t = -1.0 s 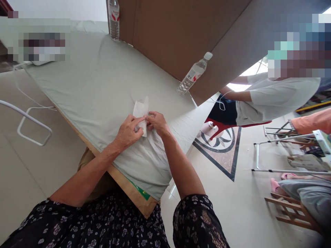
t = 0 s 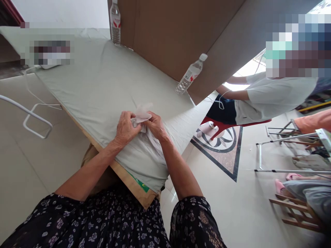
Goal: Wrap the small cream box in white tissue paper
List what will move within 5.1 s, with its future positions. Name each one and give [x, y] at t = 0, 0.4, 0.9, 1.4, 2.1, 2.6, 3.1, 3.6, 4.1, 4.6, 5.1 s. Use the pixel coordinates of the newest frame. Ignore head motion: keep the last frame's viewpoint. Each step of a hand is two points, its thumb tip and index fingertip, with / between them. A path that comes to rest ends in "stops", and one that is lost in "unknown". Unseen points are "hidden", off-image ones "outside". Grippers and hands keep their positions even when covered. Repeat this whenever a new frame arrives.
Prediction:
white tissue paper: [141, 117] [140, 127] [140, 124] [141, 125] [140, 127] [140, 123] [139, 124] [139, 125] [139, 124] [139, 125] [139, 126]
left hand: [139, 124]/[136, 116] [140, 126]/[138, 122] [135, 130]/[139, 121] [142, 130]/[143, 123] [142, 119]/[140, 123] [142, 126]/[143, 122] [139, 121]/[134, 111] [139, 126]/[140, 123] [138, 126]/[139, 123] [139, 127]/[137, 119] [136, 123]/[138, 115]
right hand: [139, 118]/[141, 119] [141, 130]/[138, 124] [140, 126]/[139, 123] [145, 126]/[147, 119] [136, 135]/[137, 123] [136, 131]/[144, 114] [137, 124]/[147, 114] [141, 115]/[142, 112] [140, 113]/[140, 107] [143, 120]/[141, 121] [143, 132]/[135, 127]

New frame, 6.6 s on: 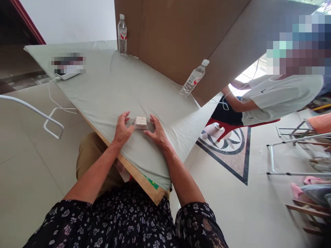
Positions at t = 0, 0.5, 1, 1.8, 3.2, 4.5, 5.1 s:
left hand: [131, 127]/[130, 113] [131, 125]/[130, 115] [132, 126]/[130, 115] [132, 125]/[130, 114] [135, 129]/[133, 112] [141, 129]/[135, 114] [143, 126]/[138, 109]
right hand: [142, 131]/[148, 115] [144, 131]/[150, 116] [144, 131]/[149, 117] [149, 127]/[152, 117] [137, 129]/[141, 115] [142, 114]/[139, 117] [154, 103]/[152, 105]

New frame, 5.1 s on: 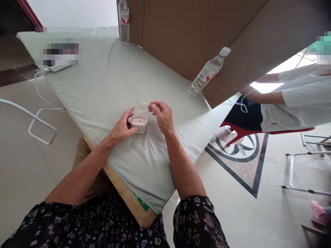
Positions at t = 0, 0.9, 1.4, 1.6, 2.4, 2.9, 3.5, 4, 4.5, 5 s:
white tissue paper: [139, 121] [139, 117] [142, 117] [143, 118] [140, 121] [143, 113] [141, 114] [139, 110] stops
left hand: [138, 128]/[134, 107] [137, 130]/[132, 105] [140, 129]/[132, 106] [138, 125]/[135, 109] [135, 122]/[140, 113] [135, 118]/[134, 107] [124, 115]/[121, 118] [117, 112]/[115, 115] [113, 115]/[114, 107] [124, 117]/[123, 109]
right hand: [151, 102]/[150, 104] [145, 112]/[144, 113] [151, 107]/[151, 111] [153, 106]/[152, 110] [138, 117]/[147, 118] [154, 112]/[153, 116] [153, 112]/[153, 114] [157, 111]/[157, 112] [157, 112]/[158, 109] [158, 112]/[158, 109]

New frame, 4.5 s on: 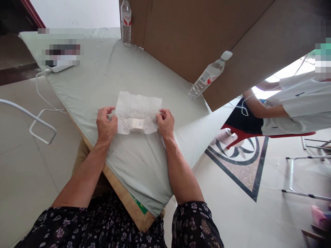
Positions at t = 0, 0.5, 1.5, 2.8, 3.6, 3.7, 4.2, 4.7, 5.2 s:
white tissue paper: [138, 112] [139, 113] [139, 116] [136, 125] stops
small cream box: [137, 125] [137, 125] [137, 125] [138, 125] [176, 124] stops
left hand: [113, 116]/[114, 109] [124, 119]/[123, 111] [117, 124]/[121, 115] [133, 147]/[138, 144] [135, 134]/[142, 127] [136, 133]/[141, 122] [135, 130]/[136, 118] [129, 123]/[125, 111] [133, 137]/[132, 119]
right hand: [157, 114]/[158, 111] [158, 114]/[158, 111] [158, 117]/[159, 111] [137, 128]/[138, 118] [148, 128]/[147, 115] [142, 130]/[142, 118] [143, 133]/[149, 122] [143, 134]/[149, 122] [150, 130]/[151, 123]

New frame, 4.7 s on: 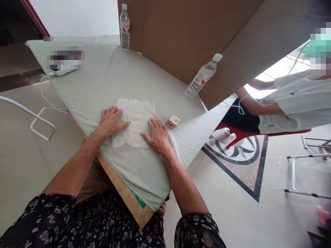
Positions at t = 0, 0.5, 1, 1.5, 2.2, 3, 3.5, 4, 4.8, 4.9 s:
white tissue paper: [134, 123] [134, 123] [134, 123] [134, 123] [134, 123] [134, 123] [134, 123] [134, 116] stops
small cream box: [173, 122] [173, 122] [172, 121] [137, 124] [137, 124] [135, 124] [135, 124] [135, 124] [136, 127] [137, 127]
left hand: [128, 122]/[124, 111] [132, 135]/[131, 118] [133, 136]/[131, 117] [132, 136]/[131, 116] [132, 137]/[131, 116] [132, 137]/[132, 117] [125, 144]/[127, 127] [130, 131]/[130, 131] [134, 124]/[131, 126] [134, 124]/[131, 127]
right hand: [142, 132]/[148, 121] [148, 128]/[149, 122] [168, 125]/[173, 119] [138, 129]/[138, 120] [139, 130]/[137, 120] [138, 130]/[137, 118] [143, 149]/[139, 140] [144, 130]/[143, 133] [139, 125]/[143, 128] [139, 125]/[142, 128]

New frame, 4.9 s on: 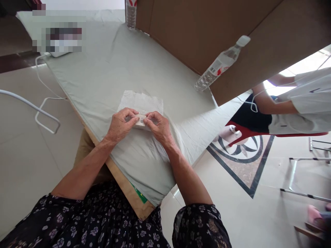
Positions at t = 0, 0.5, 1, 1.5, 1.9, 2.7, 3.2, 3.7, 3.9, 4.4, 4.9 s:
white tissue paper: [141, 109] [141, 110] [142, 111] [142, 111] [138, 110] [147, 110] [148, 114] [147, 111] [146, 112] [143, 108] [140, 108]
left hand: [138, 117]/[135, 120] [139, 118]/[136, 118] [138, 118]/[137, 115] [124, 119]/[125, 112] [120, 119]/[113, 111] [135, 123]/[138, 122] [138, 124]/[141, 121] [140, 125]/[144, 123] [140, 125]/[144, 123] [141, 125]/[144, 109] [139, 122]/[139, 112]
right hand: [144, 119]/[147, 121] [145, 117]/[147, 118] [142, 124]/[138, 124] [140, 124]/[133, 121] [141, 123]/[136, 123] [138, 125]/[136, 120] [159, 128]/[164, 121] [153, 122]/[160, 107] [148, 119]/[156, 105] [143, 119]/[148, 107] [142, 127]/[137, 113]

